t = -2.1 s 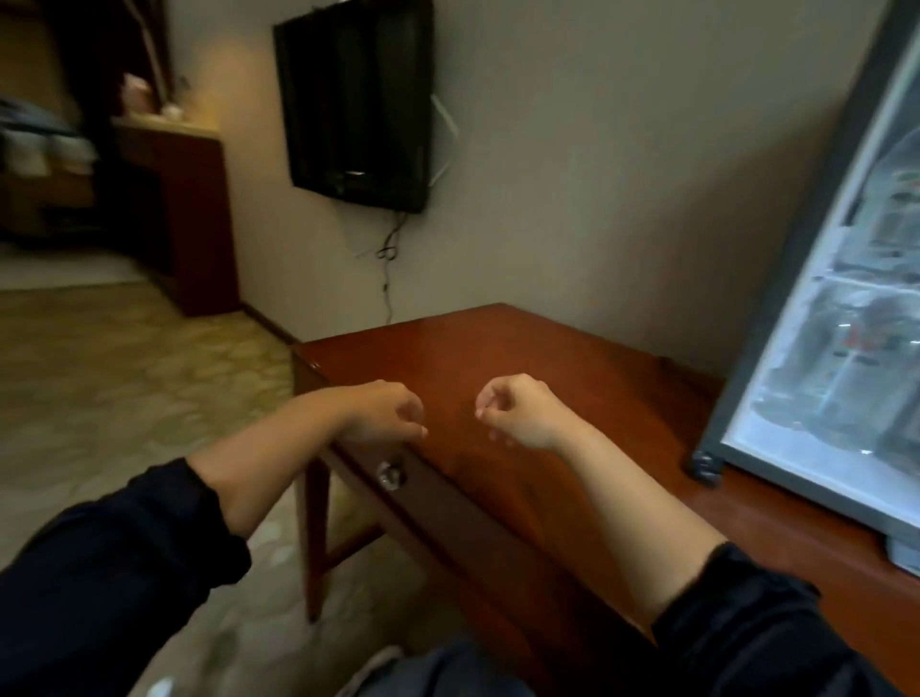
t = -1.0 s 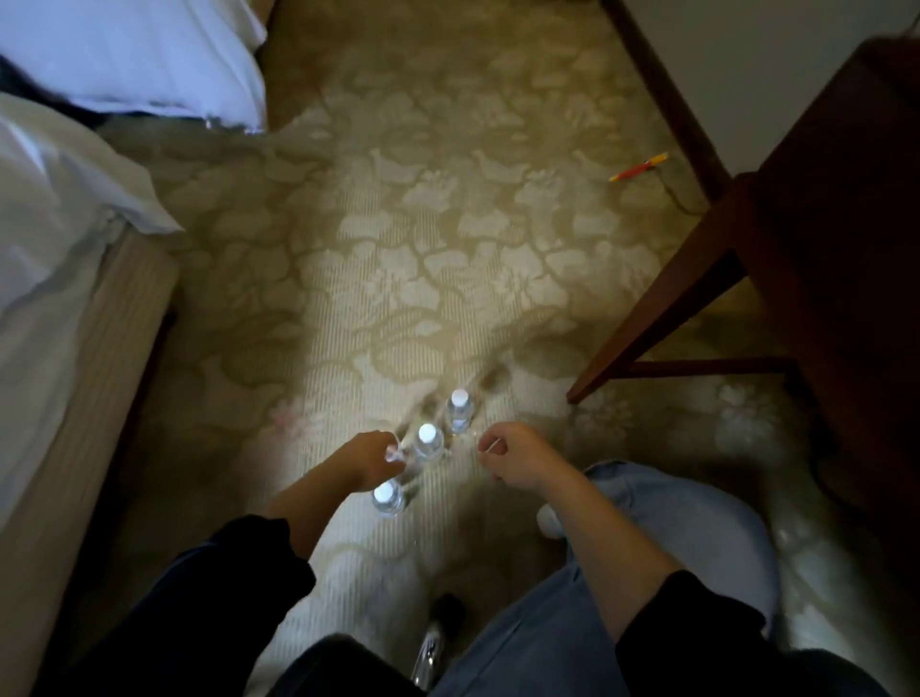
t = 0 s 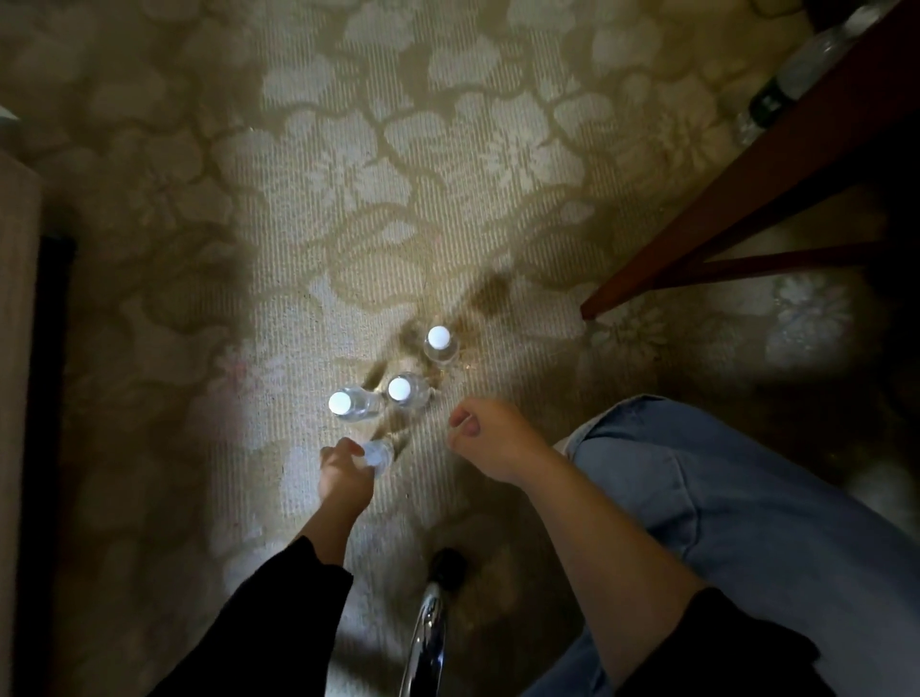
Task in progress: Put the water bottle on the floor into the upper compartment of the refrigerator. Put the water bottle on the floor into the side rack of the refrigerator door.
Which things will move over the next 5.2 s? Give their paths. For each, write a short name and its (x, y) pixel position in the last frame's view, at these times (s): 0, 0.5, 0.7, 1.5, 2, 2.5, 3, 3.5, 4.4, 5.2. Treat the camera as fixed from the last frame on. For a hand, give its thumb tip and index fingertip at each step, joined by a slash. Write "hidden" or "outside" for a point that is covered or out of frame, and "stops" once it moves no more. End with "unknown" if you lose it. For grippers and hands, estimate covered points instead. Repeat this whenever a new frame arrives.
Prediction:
clear water bottle with white cap: (371, 457) (429, 473) (491, 464) hidden hidden hidden hidden hidden hidden hidden
left hand: (364, 465)/(360, 455) (414, 457)/(421, 450) (488, 456)/(504, 429) unknown
right hand: (447, 429)/(447, 419) (496, 482)/(496, 454) (546, 523)/(553, 436) unknown

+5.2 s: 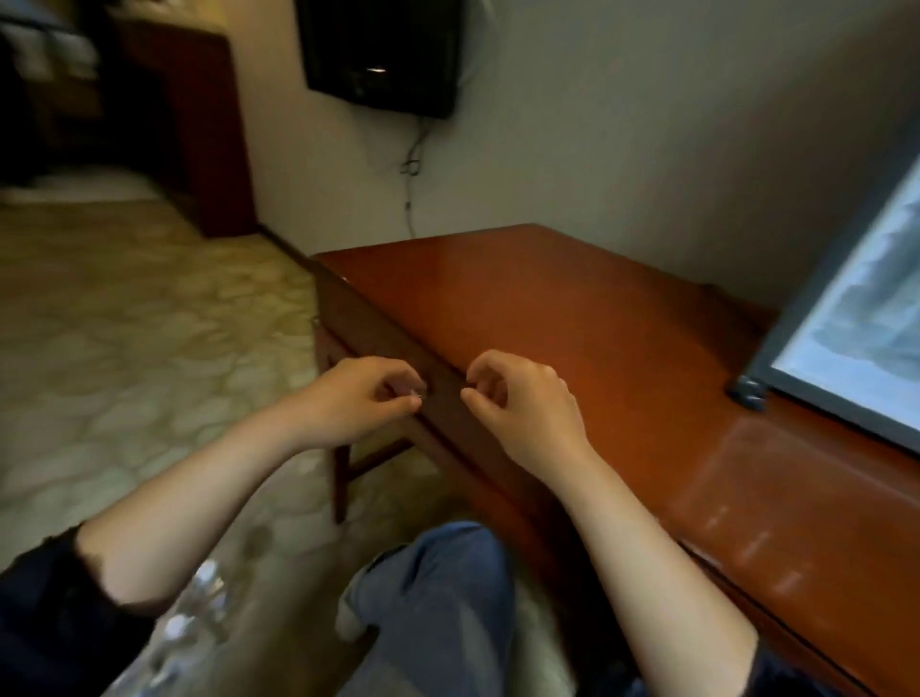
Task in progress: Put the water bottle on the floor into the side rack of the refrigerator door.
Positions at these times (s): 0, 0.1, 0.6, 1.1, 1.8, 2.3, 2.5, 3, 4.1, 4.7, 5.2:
clear water bottle with white cap: (178, 642) (178, 642) (178, 642) (178, 642) (198, 622) (231, 583) (237, 543) (301, 454) outside hidden hidden
left hand: (426, 399)/(429, 388) (358, 416)/(354, 411) (163, 543)/(168, 537) (176, 614)/(155, 606) (198, 618)/(180, 614) (221, 579)/(223, 568) (230, 529)/(238, 510) (305, 401)/(328, 378) outside unknown
right hand: (462, 387)/(464, 383) (397, 396)/(400, 394) (219, 510)/(220, 514) (219, 563)/(222, 562) (210, 540)/(215, 539) (256, 535)/(256, 532) (272, 528)/(271, 519) (296, 466)/(303, 403) outside unknown

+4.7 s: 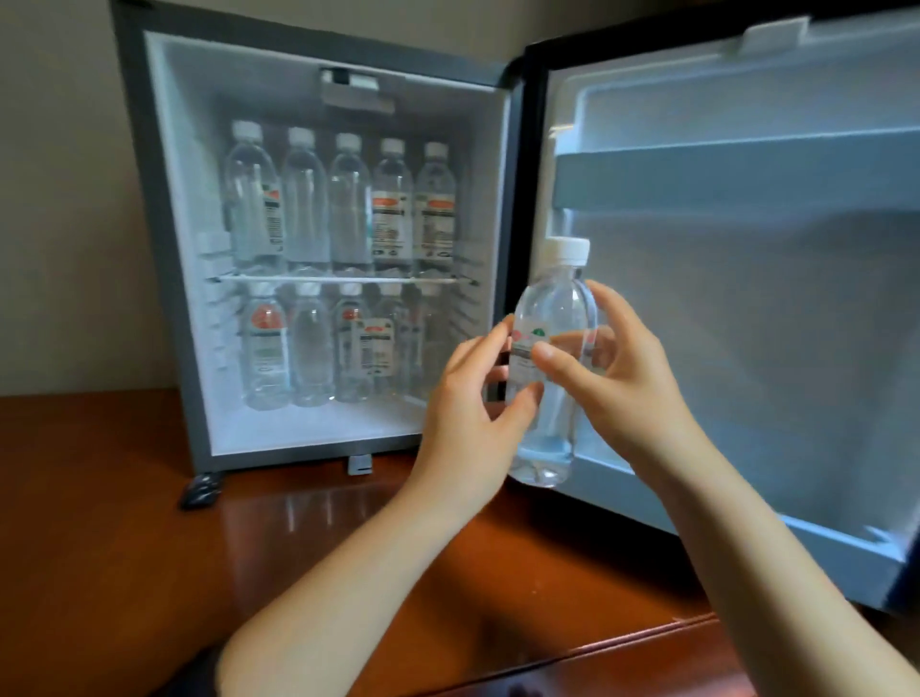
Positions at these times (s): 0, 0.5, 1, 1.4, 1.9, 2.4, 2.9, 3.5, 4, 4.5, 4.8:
clear water bottle with white cap: (551, 366) (642, 359) (633, 395) (634, 377) stops
left hand: (535, 383)/(521, 309) (640, 393)/(617, 313) (624, 430)/(604, 349) (536, 432)/(547, 409) (140, 584)/(167, 562) outside unknown
right hand: (530, 347)/(553, 285) (626, 340)/(656, 284) (618, 391)/(655, 335) (564, 397)/(575, 404) (213, 550)/(225, 552) outside unknown

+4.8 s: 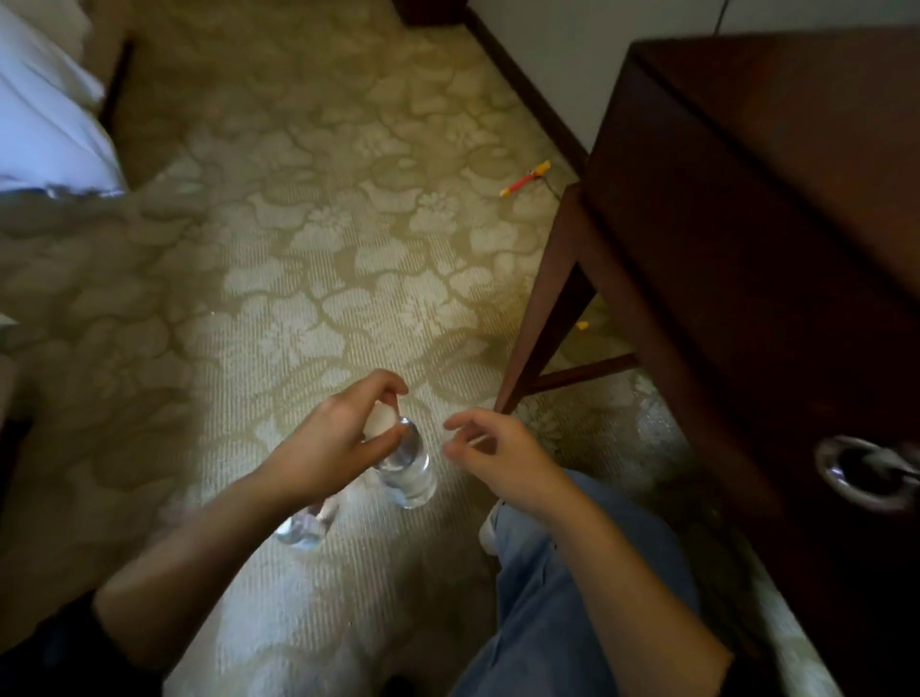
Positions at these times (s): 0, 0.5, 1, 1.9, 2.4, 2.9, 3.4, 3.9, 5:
clear water bottle with white cap: (401, 458) (480, 529) hidden hidden hidden hidden hidden hidden hidden
right hand: (440, 444)/(438, 429) (415, 606)/(439, 375) unknown

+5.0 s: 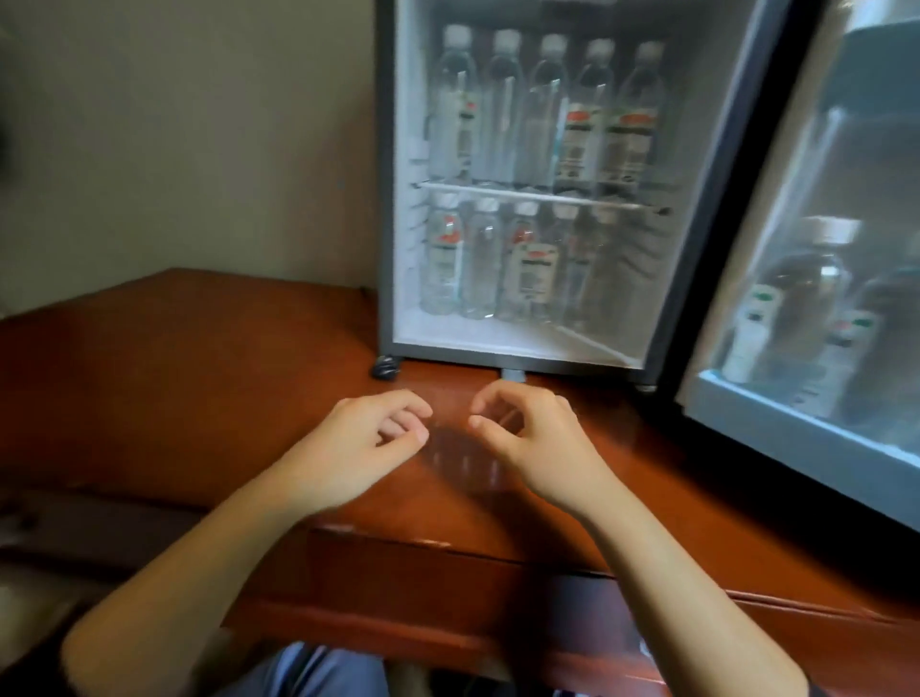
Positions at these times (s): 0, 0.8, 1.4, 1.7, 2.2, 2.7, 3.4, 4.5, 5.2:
clear water bottle with white cap: hidden outside outside outside outside outside outside (637, 331) outside
left hand: (426, 426)/(443, 416) outside outside outside outside outside outside (649, 331)/(624, 248) outside
right hand: (466, 420)/(473, 423) outside outside outside outside outside outside (637, 279)/(643, 245) outside

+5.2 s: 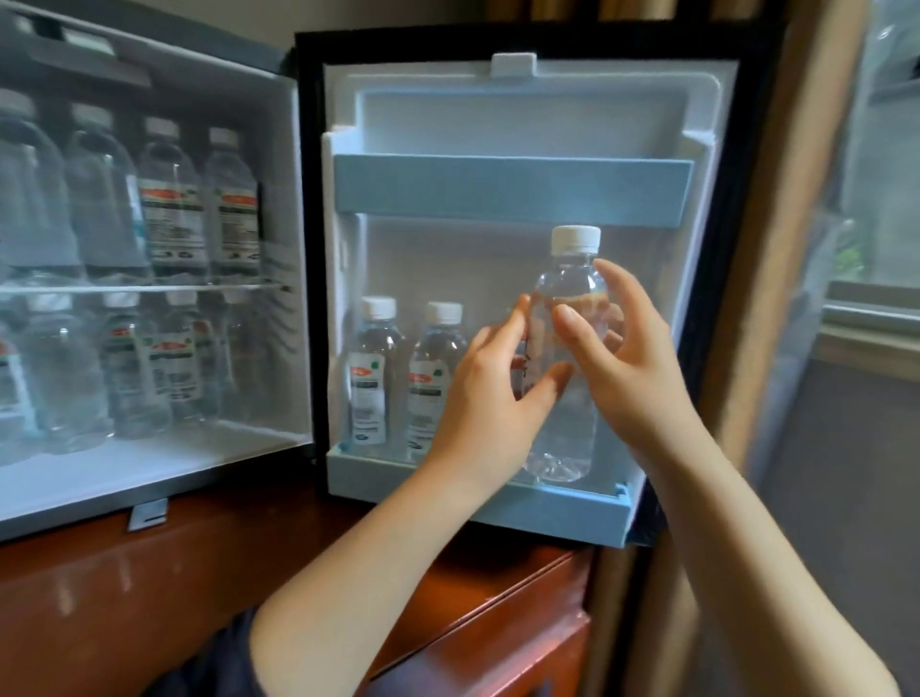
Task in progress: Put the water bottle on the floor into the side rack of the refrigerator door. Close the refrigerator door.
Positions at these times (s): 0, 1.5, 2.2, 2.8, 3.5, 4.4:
clear water bottle with white cap: (566, 356) (579, 402) stops
mini fridge door: (515, 287) (515, 287) (515, 287) (515, 287) (541, 384) (464, 448)
left hand: (570, 361)/(537, 284) (306, 491)/(306, 486) (65, 365)/(88, 368) (121, 132)/(136, 154) (453, 4)/(446, 53) outside
right hand: (553, 306)/(578, 255) (340, 406)/(323, 403) (152, 348)/(152, 354) (163, 128)/(169, 145) (511, 20)/(530, 55) outside

